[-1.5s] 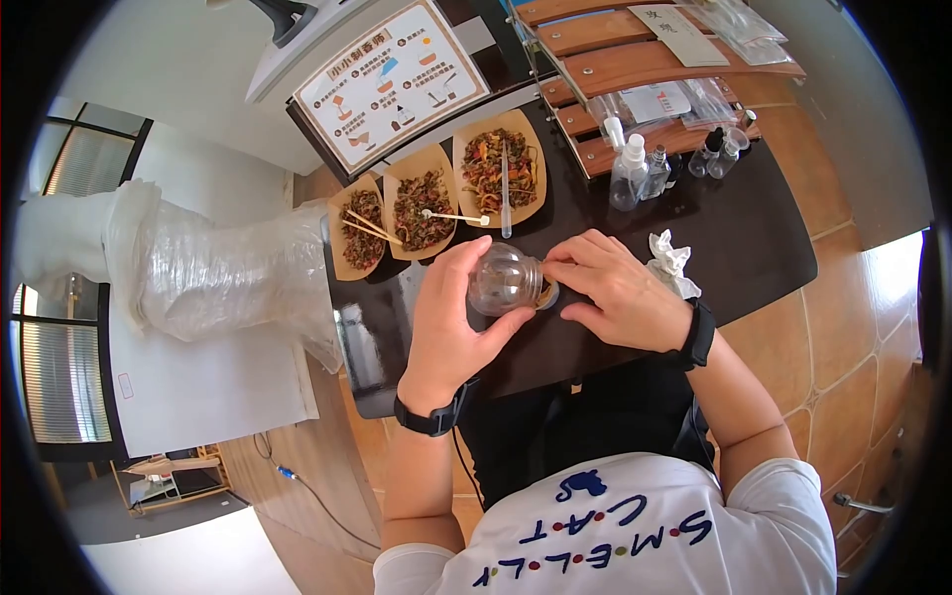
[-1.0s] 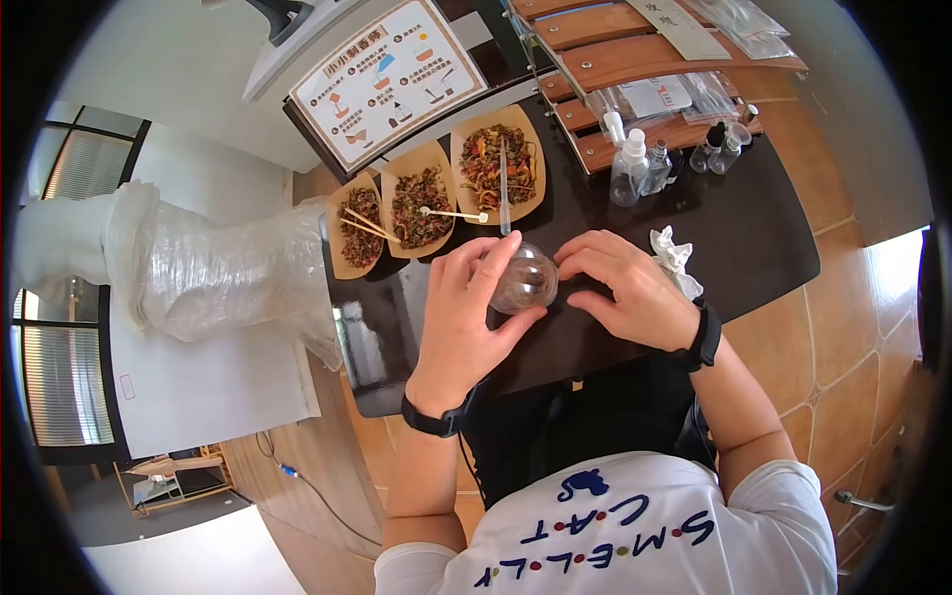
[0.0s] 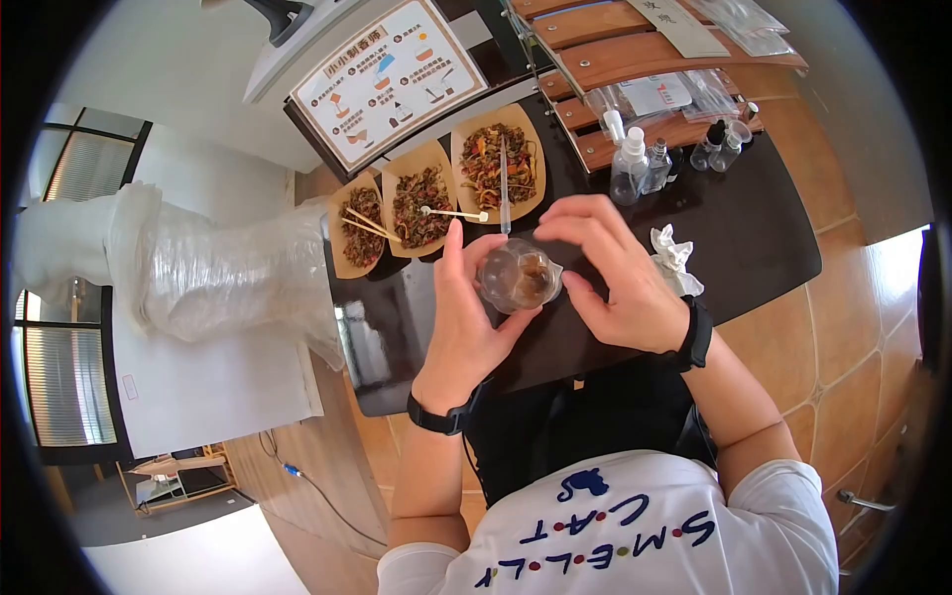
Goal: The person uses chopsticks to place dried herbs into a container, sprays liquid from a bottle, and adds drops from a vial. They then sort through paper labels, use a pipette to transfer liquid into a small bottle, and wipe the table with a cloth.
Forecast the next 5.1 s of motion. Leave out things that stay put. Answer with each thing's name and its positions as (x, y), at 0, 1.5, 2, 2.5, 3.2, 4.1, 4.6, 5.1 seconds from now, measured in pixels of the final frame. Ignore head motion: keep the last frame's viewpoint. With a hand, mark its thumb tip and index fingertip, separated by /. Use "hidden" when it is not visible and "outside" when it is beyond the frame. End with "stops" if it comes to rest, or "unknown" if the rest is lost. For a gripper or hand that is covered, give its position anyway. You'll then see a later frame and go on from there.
clear round plastic jar: (516, 277) (451, 307) stops
round translucent jar lid: hidden (461, 354) (461, 354) (434, 345) (404, 342) (415, 363) stops
brown filter paper with herbs: (535, 277) (530, 279) (530, 276) (518, 281) (530, 275) (518, 279) (515, 277) (417, 296)
left hand: (535, 307)/(452, 219) (479, 322)/(433, 280) (470, 327)/(410, 283) (453, 359)/(418, 331) (425, 354)/(389, 328) (533, 314)/(487, 255) (534, 291)/(517, 263) (413, 303)/(408, 297)
right hand: (578, 278)/(542, 249) (552, 298)/(524, 257) (554, 295)/(521, 251) (562, 291)/(536, 228) (563, 282)/(552, 256) (548, 264)/(558, 259) (533, 278)/(539, 265) (552, 283)/(548, 263)

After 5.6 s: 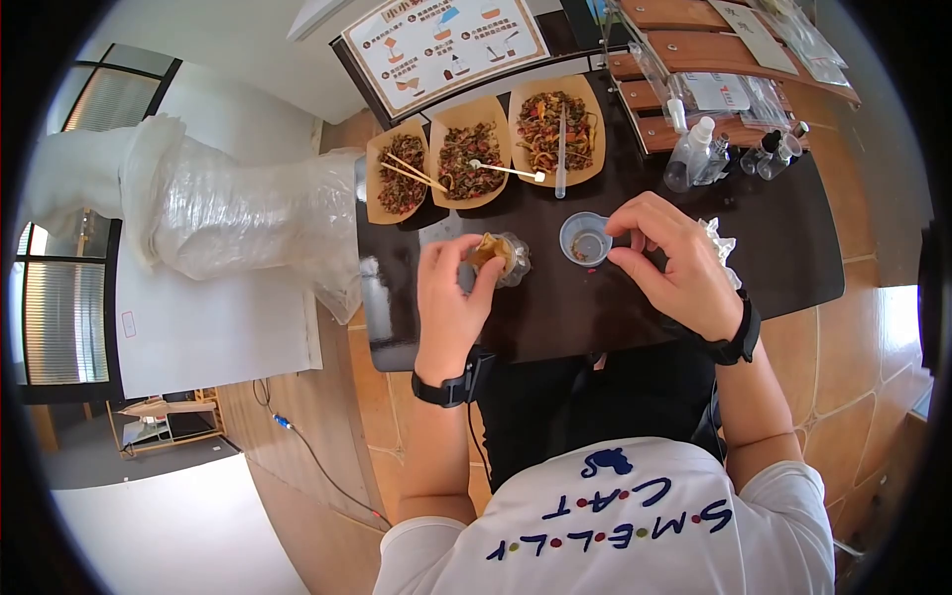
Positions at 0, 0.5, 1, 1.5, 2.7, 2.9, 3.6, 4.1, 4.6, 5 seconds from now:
small dark vial: hidden hidden hidden hidden (735, 168) (741, 178) (679, 255) (548, 303) (543, 305) (540, 305)
black dropper cap: hidden hidden hidden hidden (743, 159) (747, 170) (701, 246) (572, 292) (560, 293) (603, 242)
left hand: (495, 262)/(474, 242) (486, 328)/(442, 287) (425, 322)/(450, 277) (492, 316)/(443, 268) (483, 331)/(464, 301) (498, 335)/(481, 304) (595, 334)/(585, 284) (568, 314)/(555, 279) (565, 318)/(549, 286) (549, 316)/(536, 287)
right hand: (618, 254)/(619, 233) (619, 258)/(616, 235) (620, 263)/(614, 238) (691, 225)/(691, 197) (735, 179)/(730, 155) (737, 189)/(743, 172) (681, 274)/(688, 239) (577, 303)/(604, 280) (572, 297)/(586, 280) (617, 241)/(623, 226)

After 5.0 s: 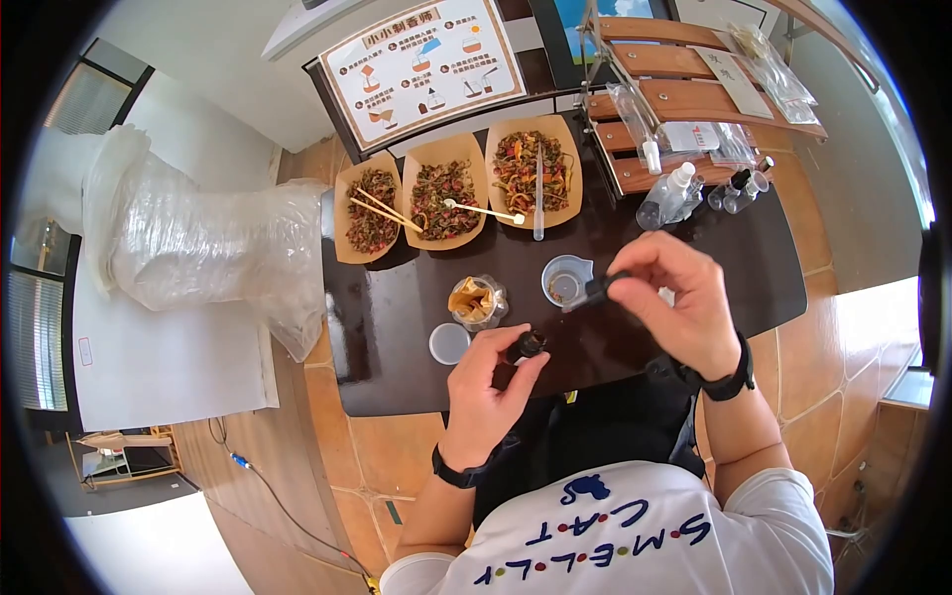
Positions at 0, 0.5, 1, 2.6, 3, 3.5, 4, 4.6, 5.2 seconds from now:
small dark vial: (525, 348) (495, 350) (498, 351) (498, 356) (513, 348) (535, 347) (540, 352) (552, 360) (738, 237)
black dropper cap: (598, 289) (606, 264) (599, 264) (608, 262) (606, 280) (577, 336) (578, 345) (616, 352) (788, 233)
left hand: (535, 359)/(521, 331) (506, 361)/(492, 335) (509, 362)/(493, 335) (512, 364)/(499, 337) (527, 358)/(516, 330) (547, 358)/(536, 328) (551, 361)/(540, 333) (560, 369)/(550, 345) (466, 357)/(416, 328)
right hand: (612, 287)/(617, 273) (612, 266)/(614, 254) (605, 266)/(608, 258) (613, 266)/(612, 251) (609, 277)/(607, 265) (585, 332)/(577, 316) (571, 355)/(578, 334) (589, 373)/(582, 334) (747, 247)/(752, 230)

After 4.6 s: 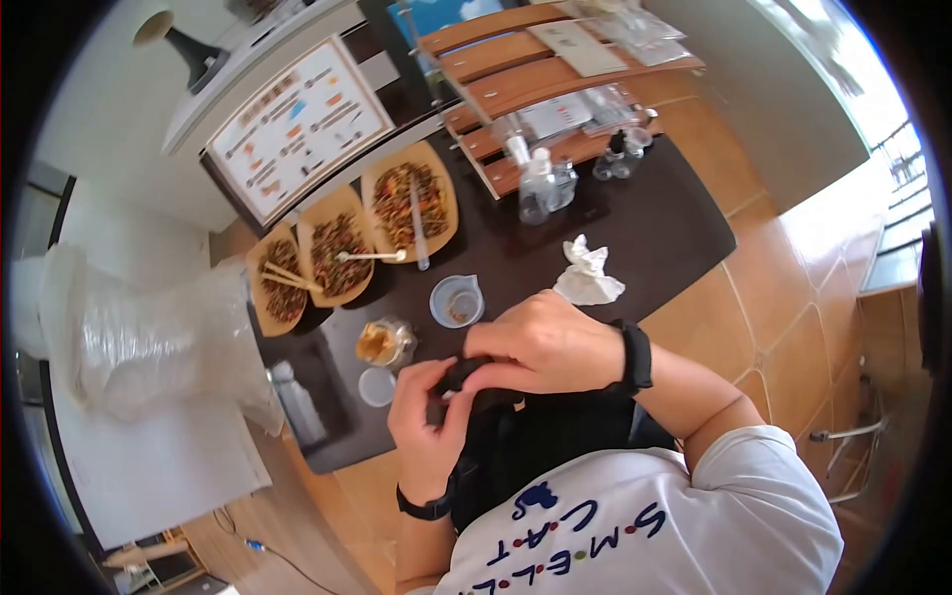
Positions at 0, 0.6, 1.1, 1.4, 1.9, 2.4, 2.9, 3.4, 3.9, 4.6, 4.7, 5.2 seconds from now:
small dark vial: (451, 382) (615, 205) (588, 181) (585, 172) (582, 180) stops
black dropper cap: (470, 369) (635, 193) (593, 169) (586, 163) stops
small clear glass perfume bottle: (562, 186) (562, 186) (562, 186) (562, 186) (562, 186) (558, 188) (585, 199) (464, 399) (469, 408) (461, 444) (458, 437) (441, 391)
silver spray nozzle with tube: (567, 167) (567, 167) (567, 167) (567, 167) (567, 167) (563, 165) (598, 179) (474, 376) (477, 393) (484, 441) (484, 427) (456, 361)
left hand: (470, 387)/(450, 368) (382, 398)/(330, 383) (406, 402)/(334, 376) (404, 400)/(339, 372) (383, 391)/(326, 371) (366, 405)/(323, 384) (384, 416)/(348, 390) (502, 405)/(462, 367) (501, 413)/(473, 385) (497, 454)/(462, 424) (493, 447)/(459, 417) (473, 402)/(441, 371)
right hand: (483, 386)/(463, 352) (631, 210)/(632, 191) (590, 184)/(579, 160) (589, 185)/(580, 158) (602, 210)/(602, 184) (580, 180)/(559, 147) (594, 207)/(596, 183) (482, 402)/(492, 364) (478, 409)/(493, 384) (500, 444)/(502, 409) (494, 451)/(493, 403) (462, 376)/(461, 347)

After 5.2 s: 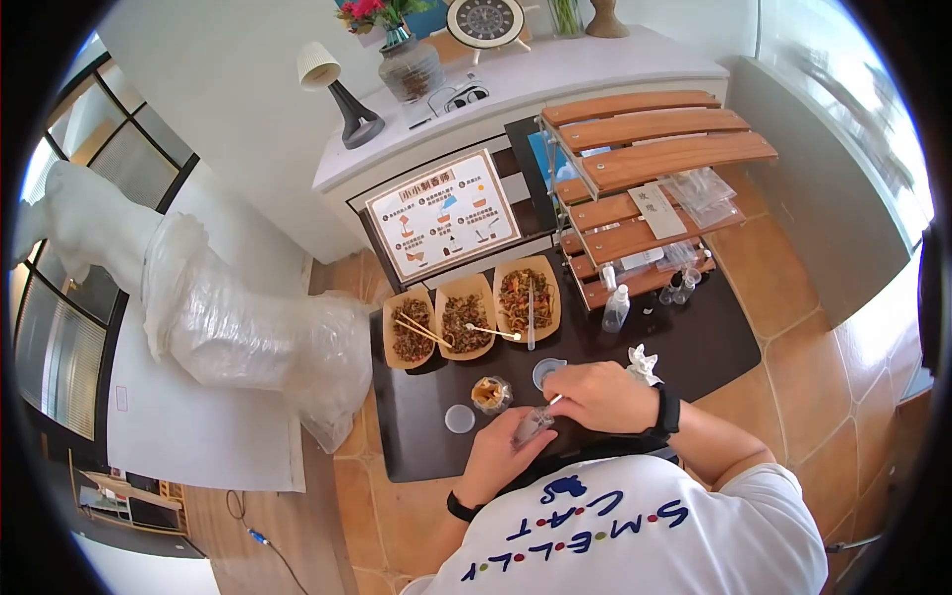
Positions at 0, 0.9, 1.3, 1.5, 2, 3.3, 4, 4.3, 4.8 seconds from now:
small clear glass perfume bottle: (531, 427) (493, 434) (485, 433) (483, 434) (464, 446) (482, 438) (489, 436) (499, 434) (509, 434)
silver spray nozzle with tube: (552, 405) (607, 357) (602, 350) stops
clear plastic pipette: (531, 318) (531, 318) (531, 318) (531, 318) (530, 307) (573, 360) (562, 368) (570, 357) (569, 378)
left hand: (552, 436)/(536, 414) (521, 429)/(500, 412) (512, 427)/(492, 410) (510, 428)/(490, 409) (483, 442)/(465, 426) (501, 433)/(485, 414) (509, 431)/(493, 412) (519, 431)/(503, 410) (528, 433)/(512, 410)
right hand: (553, 414)/(556, 397) (608, 364)/(605, 358) (607, 361)/(607, 349) (622, 373)/(621, 358) (532, 346)/(525, 338) (582, 357)/(578, 345) (562, 364)/(564, 357) (581, 347)/(580, 338) (578, 366)/(574, 354)

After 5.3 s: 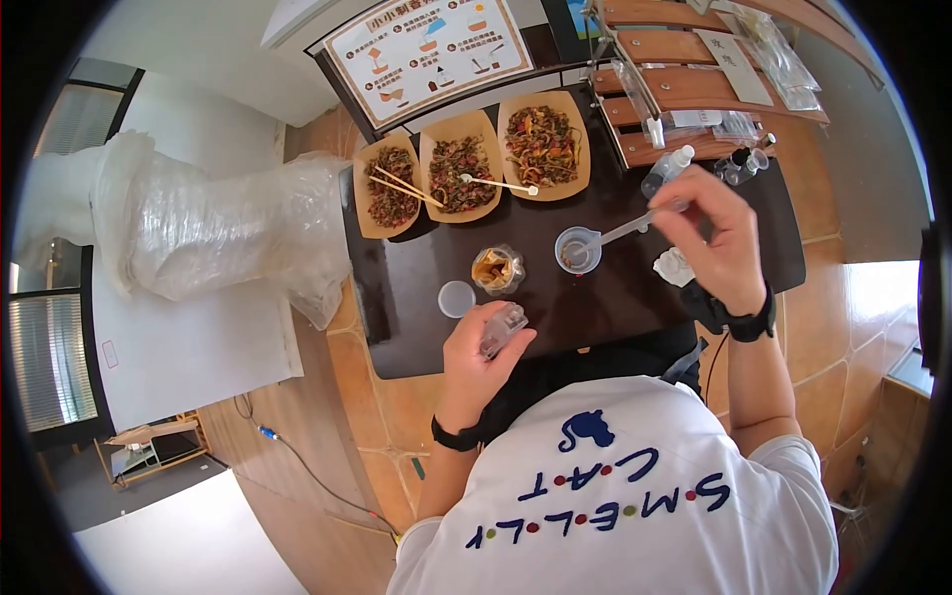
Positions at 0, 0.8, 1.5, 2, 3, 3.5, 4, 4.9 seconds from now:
small clear glass perfume bottle: (501, 330) (512, 327) (515, 327) (511, 329) (517, 331) (488, 341) (455, 348) (427, 350)
clear plastic pipette: (625, 229) (627, 263) (620, 235) (600, 244) (611, 234) (559, 141) (544, 162) (544, 162)
left hand: (528, 334)/(507, 307) (540, 333)/(518, 304) (542, 333)/(520, 304) (540, 333)/(517, 308) (545, 336)/(524, 307) (516, 343)/(492, 321) (481, 345)/(458, 325) (454, 343)/(430, 327)
right hand: (658, 215)/(660, 207) (670, 249)/(665, 231) (664, 218)/(660, 208) (617, 236)/(621, 229) (660, 218)/(661, 211) (576, 154)/(568, 138) (587, 165)/(562, 146) (646, 276)/(647, 266)

